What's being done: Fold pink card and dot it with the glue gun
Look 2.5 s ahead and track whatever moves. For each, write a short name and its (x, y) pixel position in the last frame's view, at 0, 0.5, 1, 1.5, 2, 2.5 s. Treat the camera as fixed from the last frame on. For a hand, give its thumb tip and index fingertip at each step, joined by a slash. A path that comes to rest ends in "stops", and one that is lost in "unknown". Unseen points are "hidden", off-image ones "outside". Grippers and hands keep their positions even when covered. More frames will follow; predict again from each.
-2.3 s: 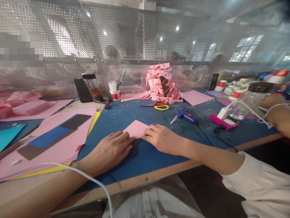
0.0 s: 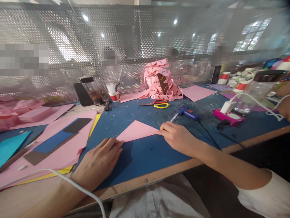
left hand: (120, 150)/(123, 144) (111, 152)/(115, 145) (104, 155)/(108, 147) (116, 145)/(118, 143) (124, 139)/(126, 141) (125, 139)/(126, 141)
right hand: (165, 134)/(158, 135) (165, 134)/(159, 135) (165, 134)/(159, 135) (163, 134)/(160, 135) (149, 134)/(152, 134) (148, 133)/(151, 134)

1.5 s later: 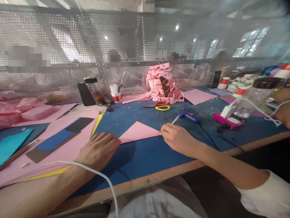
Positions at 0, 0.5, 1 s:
left hand: (118, 145)/(120, 144) (126, 139)/(128, 142) (127, 139)/(128, 142)
right hand: (164, 135)/(161, 137) (151, 135)/(154, 135) (149, 135)/(152, 135)

